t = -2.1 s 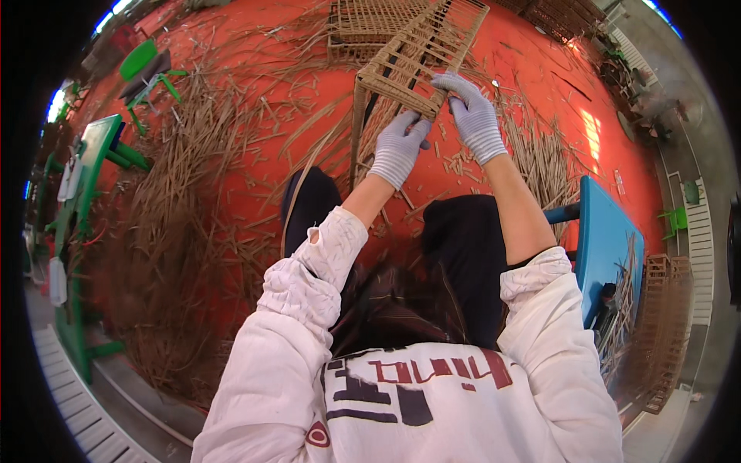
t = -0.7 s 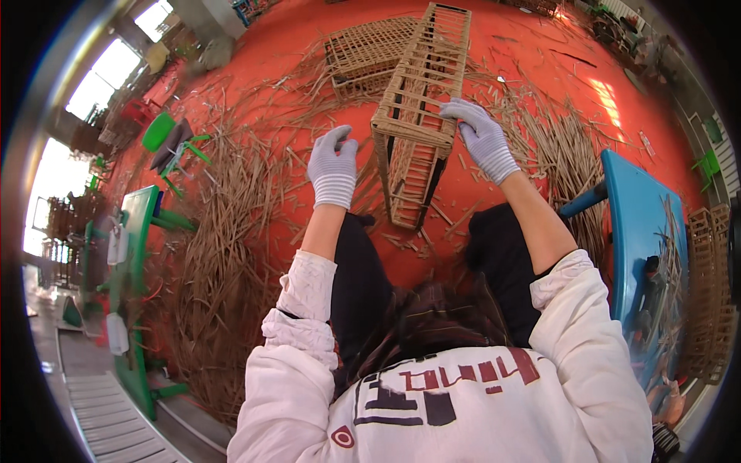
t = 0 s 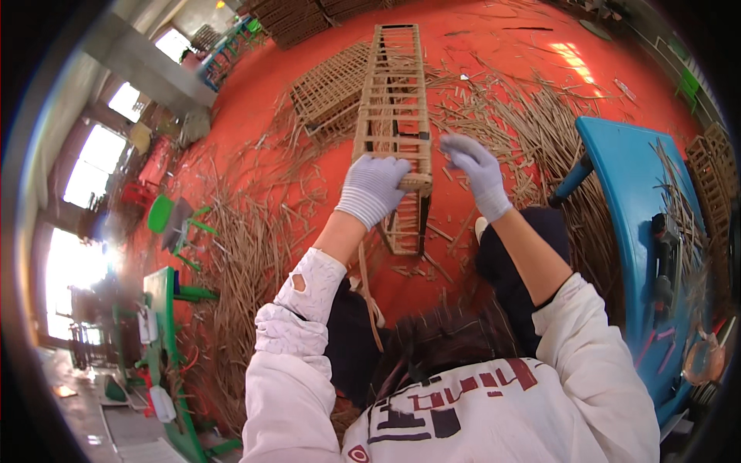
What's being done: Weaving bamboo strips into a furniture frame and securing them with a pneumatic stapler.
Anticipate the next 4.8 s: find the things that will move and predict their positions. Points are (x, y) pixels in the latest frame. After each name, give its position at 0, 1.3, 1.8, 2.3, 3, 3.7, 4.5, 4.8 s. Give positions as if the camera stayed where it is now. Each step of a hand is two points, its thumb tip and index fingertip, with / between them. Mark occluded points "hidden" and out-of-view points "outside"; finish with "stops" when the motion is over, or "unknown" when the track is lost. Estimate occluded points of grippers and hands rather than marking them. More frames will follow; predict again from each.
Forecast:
woven bamboo furniture frame with black metal bars: (394, 127) (328, 170) (332, 192) (401, 234) (391, 256) (433, 238) (402, 260) (407, 244)
left hand: (407, 189)/(406, 171) (262, 209)/(267, 218) (271, 219)/(277, 226) (289, 238)/(299, 247) (286, 273)/(277, 269) (317, 248)/(309, 240) (316, 254)/(322, 257) (309, 243)/(316, 251)
right hand: (455, 163)/(446, 146) (402, 128)/(390, 122) (332, 197)/(352, 177) (375, 209)/(403, 198) (370, 329)/(353, 326) (297, 291)/(295, 288) (277, 229)/(295, 209) (368, 389)/(360, 379)

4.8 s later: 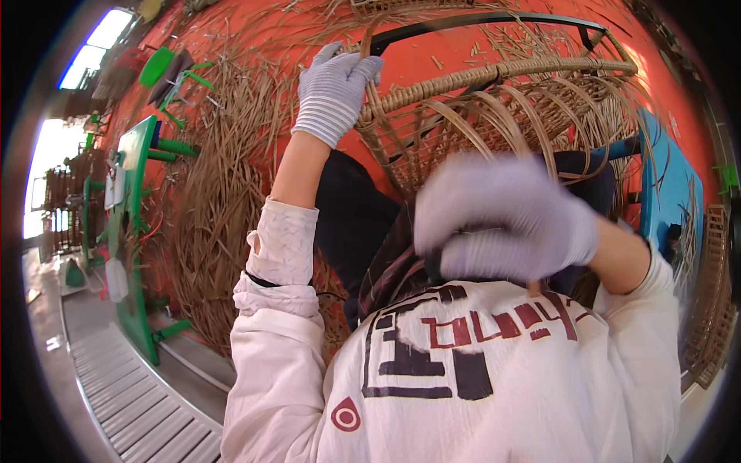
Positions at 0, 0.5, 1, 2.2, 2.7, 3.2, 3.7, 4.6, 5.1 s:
woven bamboo furniture frame with black metal bars: (492, 104) (488, 108) (487, 110) (492, 116) (505, 114) (533, 103) (489, 113) (484, 122) (507, 108)
left hand: (377, 59)/(373, 77) (373, 66)/(367, 78) (374, 69)/(368, 80) (371, 76)/(375, 77) (390, 78)/(380, 94) (375, 76)/(382, 95) (365, 78)/(351, 60) (355, 88)/(349, 62) (396, 47)/(396, 18)
right hand: (452, 241)/(441, 225) (411, 194)/(409, 167) (416, 197)/(416, 173) (409, 205)/(405, 189) (415, 192)/(414, 171) (419, 70)/(406, 38) (368, 43)/(375, 39) (348, 28)/(354, 39) outside

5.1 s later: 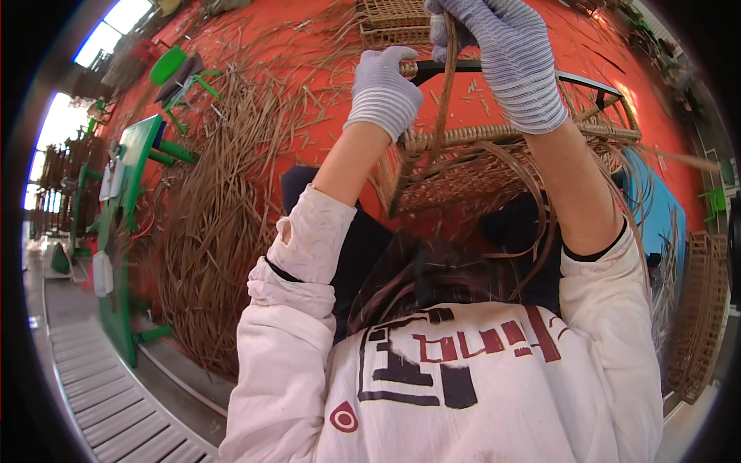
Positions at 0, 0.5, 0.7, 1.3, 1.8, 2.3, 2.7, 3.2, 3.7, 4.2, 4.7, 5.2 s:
woven bamboo furniture frame with black metal bars: (498, 148) (505, 155) (498, 158) (512, 169) (534, 167) (530, 162) (536, 158) (520, 163) (501, 180) (497, 118) (450, 25) (422, 87)
left hand: (405, 85)/(407, 57) (387, 117)/(393, 87) (384, 122)/(388, 85) (413, 120)/(402, 98) (417, 125)/(399, 120) (413, 120)/(400, 111) (409, 109)/(401, 106) (414, 118)/(404, 108) (424, 135)/(412, 125) (419, 42)/(413, 46) outside (436, 134)/(434, 121)
right hand: outside/(431, 7) (394, 19)/(399, 32) (382, 37)/(389, 53) (377, 69)/(387, 79) (435, 138)/(429, 138) (413, 153)/(408, 160) (445, 179)/(456, 166) (447, 209)/(447, 206) (530, 148)/(524, 135) (486, 67)/(489, 83) (462, 18)/(462, 27) (450, 133)/(456, 133)

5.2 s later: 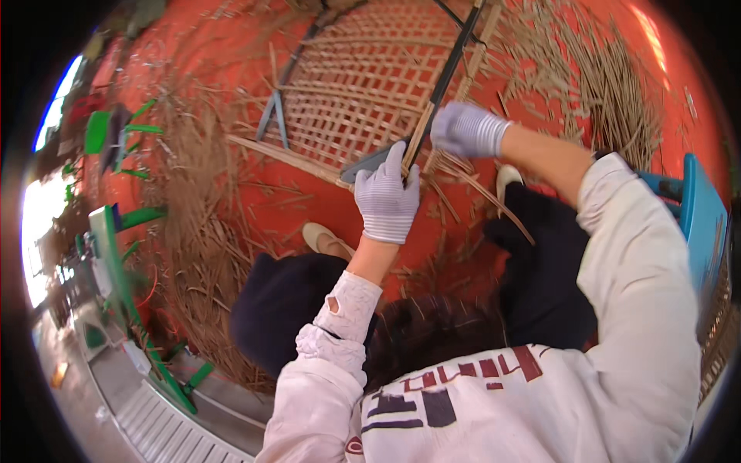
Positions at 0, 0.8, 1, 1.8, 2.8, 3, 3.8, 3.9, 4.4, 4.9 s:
woven bamboo furniture frame with black metal bars: (370, 87) (393, 118) (393, 118) (441, 120) (480, 133) (478, 134) (471, 135) (470, 135) (466, 131) (454, 128)
left hand: (412, 166)/(404, 147) (430, 196)/(421, 170) (430, 197)/(418, 171) (455, 190)/(439, 160) (474, 176)/(459, 142) (476, 176)/(459, 142) (470, 186)/(459, 159) (471, 186)/(459, 159) (470, 185)/(453, 158) (461, 187)/(448, 161)
right hand: (437, 142)/(446, 137) (474, 199)/(466, 197) (471, 167)/(468, 168) (510, 116)/(506, 124) (482, 198)/(474, 188) (479, 180)/(474, 174) (466, 188)/(461, 196) (469, 182)/(468, 190) (483, 167)/(476, 175) (488, 168)/(484, 172)

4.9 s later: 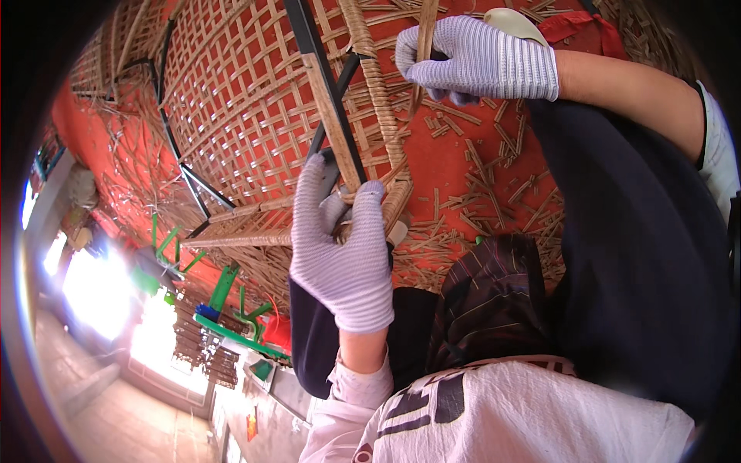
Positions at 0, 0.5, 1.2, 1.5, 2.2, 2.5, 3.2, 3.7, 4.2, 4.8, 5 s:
woven bamboo furniture frame with black metal bars: (266, 110) (241, 113) (239, 119) (233, 125) (232, 123) (233, 120) (232, 120) (233, 124) (234, 113) (215, 107) (211, 98)
left hand: (369, 185)/(314, 161) (388, 164)/(343, 146) (366, 172)/(337, 160) (368, 144)/(333, 139) (357, 132)/(350, 127) (363, 127)/(358, 125) (362, 120)/(354, 129) (357, 125)/(342, 120) (348, 129)/(352, 130) (368, 77)/(354, 69) (364, 83)/(354, 82)
right hand: (409, 73)/(416, 76) (390, 112)/(390, 116) (409, 131)/(419, 126) (418, 129)/(419, 126) (409, 115)/(423, 118) (410, 112)/(421, 117) (386, 123)/(374, 125) (401, 129)/(393, 129) (402, 104)/(404, 106) (402, 75)/(398, 73) (406, 90)/(400, 89)

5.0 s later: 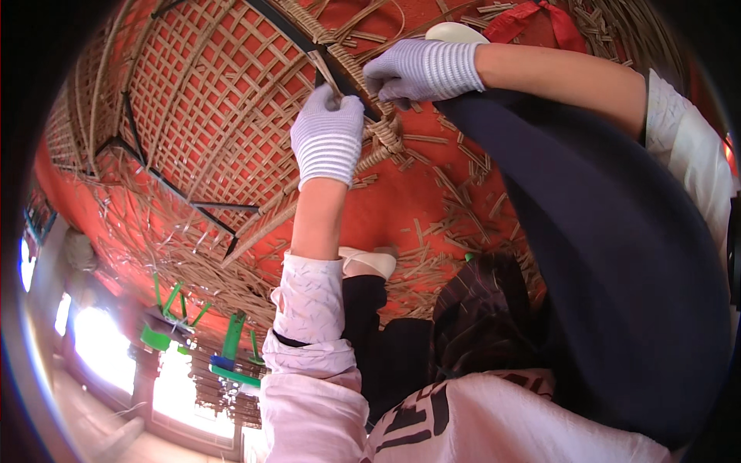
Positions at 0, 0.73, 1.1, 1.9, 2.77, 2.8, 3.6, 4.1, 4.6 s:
woven bamboo furniture frame with black metal bars: (226, 116) (226, 108) (226, 109) (227, 109) (227, 109) (226, 109) (204, 108) (207, 119) (220, 129)
left hand: (351, 92)/(342, 94) (362, 107)/(348, 100) (368, 111)/(352, 106) (364, 116)/(356, 108) (365, 115)/(357, 108) (365, 115)/(356, 108) (349, 87)/(341, 81) (360, 89)/(346, 82) (358, 91)/(349, 87)
right hand: (384, 92)/(379, 93) (375, 100)/(362, 84) (373, 106)/(365, 88) (390, 99)/(396, 96) (383, 92)/(391, 91) (383, 91)/(390, 89) unknown

